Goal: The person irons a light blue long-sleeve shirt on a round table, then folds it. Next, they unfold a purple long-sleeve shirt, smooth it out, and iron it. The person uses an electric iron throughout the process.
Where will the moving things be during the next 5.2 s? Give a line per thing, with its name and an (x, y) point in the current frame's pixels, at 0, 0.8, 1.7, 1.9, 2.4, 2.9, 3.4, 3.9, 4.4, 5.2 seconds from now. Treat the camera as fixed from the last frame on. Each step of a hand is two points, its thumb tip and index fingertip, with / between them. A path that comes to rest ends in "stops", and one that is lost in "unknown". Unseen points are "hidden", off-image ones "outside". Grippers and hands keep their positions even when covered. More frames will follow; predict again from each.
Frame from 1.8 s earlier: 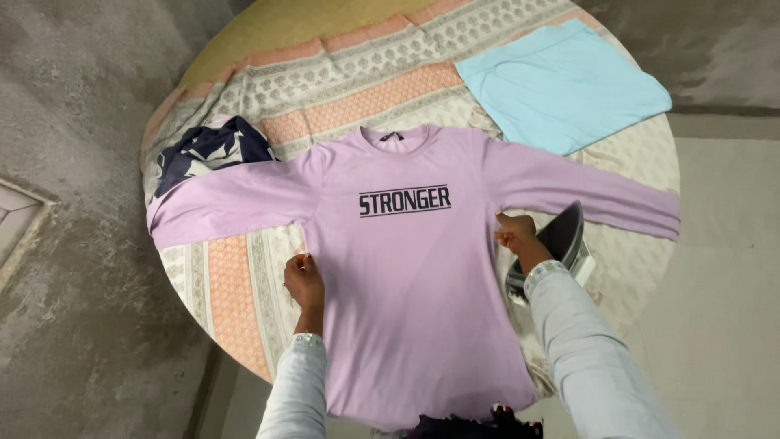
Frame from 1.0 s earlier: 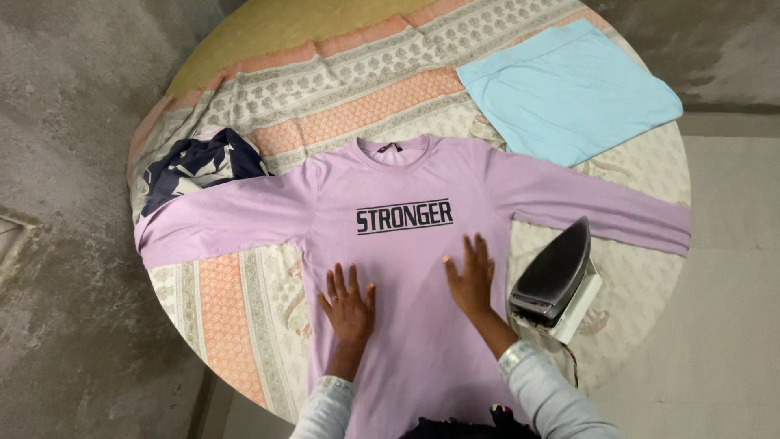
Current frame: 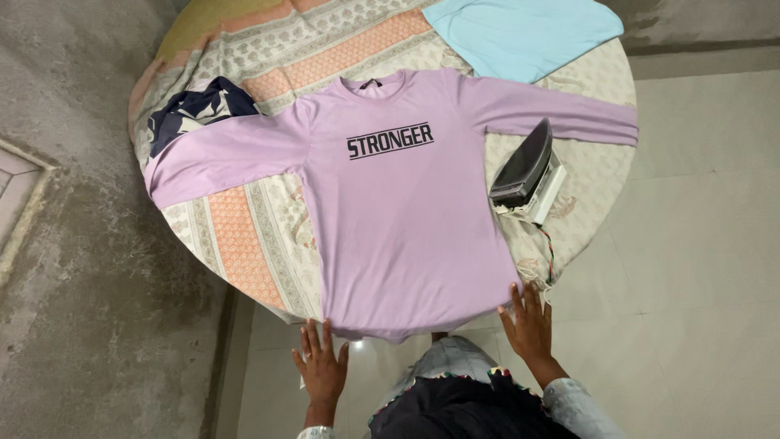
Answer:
white electric iron: (529, 176) (534, 177) (463, 130) (457, 127) (452, 115) (454, 114) (453, 108) (454, 110) (454, 120) (444, 116)
left hand: (346, 344)/(323, 321) (378, 222)/(357, 208) (376, 220)/(354, 209) (374, 216)/(353, 205) (377, 201)/(357, 190) stops
right hand: (501, 312)/(516, 286) (545, 190)/(558, 198) (467, 122)/(477, 104) (460, 125)/(470, 95) (458, 115)/(466, 85) (458, 110)/(466, 80) (458, 109)/(469, 80) (458, 114)/(468, 84) (457, 117)/(466, 85) (449, 113)/(454, 83)

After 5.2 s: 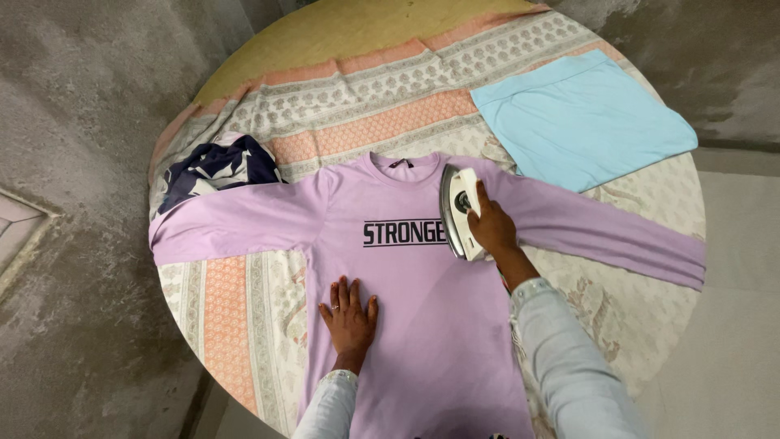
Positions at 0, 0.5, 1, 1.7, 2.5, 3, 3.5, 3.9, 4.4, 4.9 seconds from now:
white electric iron: (463, 213) (462, 220) (462, 240) (455, 257) (410, 242) (382, 225) (374, 211) (367, 210) (360, 206) (358, 208)
left hand: (373, 299)/(354, 280) (373, 297)/(354, 279) (372, 297)/(353, 280) (372, 298)/(353, 279) (334, 323)/(313, 304) stops
right hand: (470, 212)/(481, 181) (470, 214)/(482, 182) (472, 240)/(481, 205) (461, 266)/(466, 226) (420, 251)/(419, 213) (389, 223)/(387, 187) (375, 204)/(375, 169) (368, 203)/(368, 168) (365, 204)/(362, 170) (365, 209)/(361, 173)

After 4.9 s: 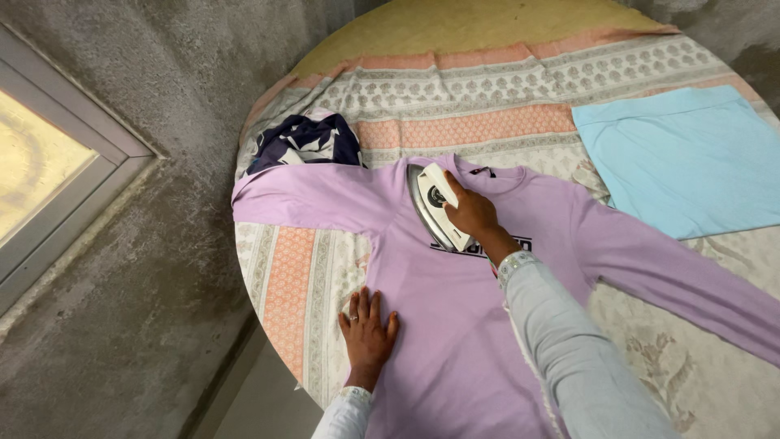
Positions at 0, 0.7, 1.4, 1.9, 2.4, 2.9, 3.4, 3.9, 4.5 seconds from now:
white electric iron: (439, 207) (434, 249) (423, 331) (475, 314) (526, 371) (553, 375) (545, 433) (545, 428) (541, 417)
left hand: (392, 313)/(374, 291) (392, 315)/(373, 292) (388, 353)/(374, 327) (379, 379)/(365, 349) stops
right hand: (446, 209)/(449, 172) (443, 254)/(441, 216) (433, 339)/(431, 299) (486, 321)/(501, 286) (531, 381)/(565, 354) (557, 381)/(597, 362) outside/(591, 431) outside/(593, 425) (547, 431)/(586, 406)

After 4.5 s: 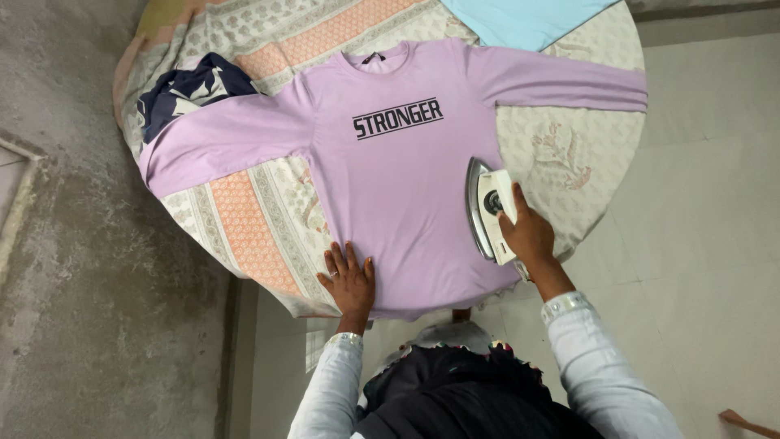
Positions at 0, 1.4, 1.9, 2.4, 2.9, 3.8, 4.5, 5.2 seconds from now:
white electric iron: (492, 211) (416, 238) (396, 258) (400, 289) (377, 220) (468, 197) (466, 131) (470, 167)
left hand: (369, 259)/(346, 243) (368, 292)/(347, 268) (374, 296)/(338, 269) (374, 298)/(339, 271) (376, 301)/(341, 275) (368, 277)/(338, 264) (379, 226)/(354, 214) (381, 228)/(355, 216)
right hand: (500, 218)/(517, 184) (429, 239)/(422, 204) (415, 258)/(400, 227) (418, 294)/(403, 262) (385, 222)/(381, 187) (473, 203)/(490, 169) (467, 131)/(483, 102) (478, 173)/(490, 140)

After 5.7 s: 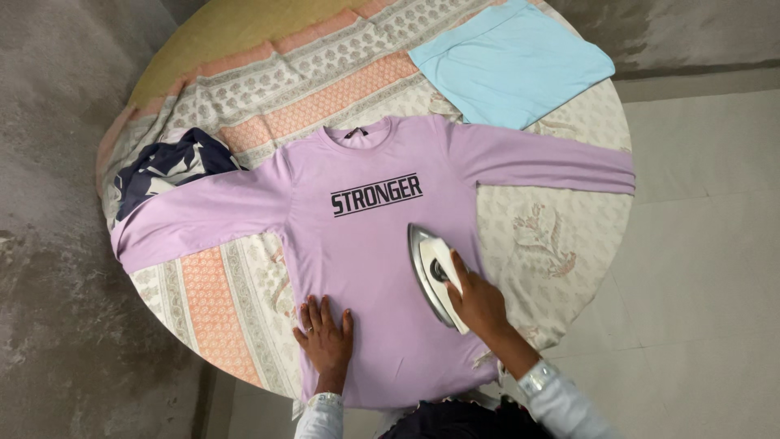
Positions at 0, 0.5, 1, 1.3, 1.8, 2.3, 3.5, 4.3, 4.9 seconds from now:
white electric iron: (438, 276) (420, 235) (426, 301) (406, 256) (408, 312) (375, 281) (396, 326) (404, 274) (414, 191)
left hand: (347, 312)/(323, 297) (348, 311)/(323, 296) (346, 312)/(321, 297) (346, 313)/(322, 298) (342, 317)/(317, 302) (341, 318)/(315, 302) (346, 342)/(323, 318) (348, 341)/(325, 318) (368, 311)/(341, 298)
right hand: (447, 285)/(456, 250) (431, 238)/(433, 205) (440, 311)/(440, 275) (418, 258)/(416, 225) (424, 325)/(418, 288) (387, 287)/(378, 252) (408, 336)/(409, 300) (411, 282)/(419, 247) (434, 196)/(424, 159)

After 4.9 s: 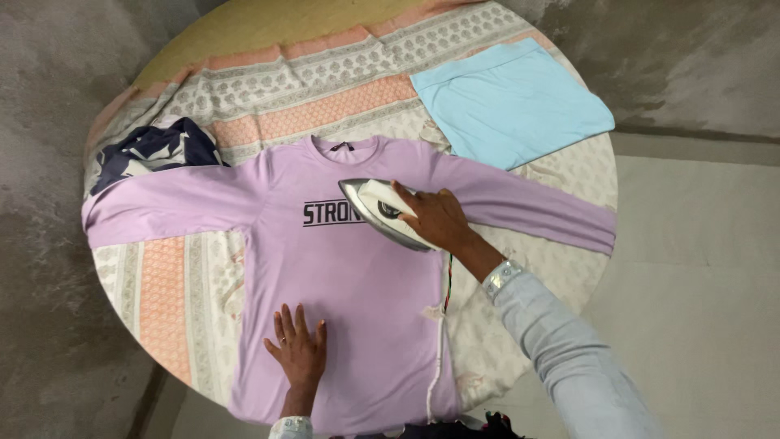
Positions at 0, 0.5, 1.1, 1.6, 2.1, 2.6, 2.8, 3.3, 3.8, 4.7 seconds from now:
purple long-sleeve shirt: (347, 261) (347, 261) (347, 261) (347, 261) (347, 261) (340, 271) (343, 268) (341, 273) (361, 251) (361, 251)
white electric iron: (386, 212) (452, 190) (536, 209) (394, 207) (395, 218) stops
left hand: (323, 323)/(299, 305) (408, 262)/(390, 243) (407, 262)/(388, 244) (379, 260)/(350, 251) (377, 255)/(353, 247) (502, 240)/(494, 219) (502, 248)/(493, 218) (489, 233)/(492, 224) (514, 263)/(512, 237) (492, 285)/(491, 272)
right hand: (403, 221)/(398, 183) (470, 191)/(467, 161) (552, 209)/(561, 183) (405, 209)/(409, 181) (452, 200)/(461, 188) (631, 240)/(625, 249) (658, 245)/(661, 251) (670, 254)/(665, 260) (670, 250)/(672, 265) (535, 186)/(535, 184)

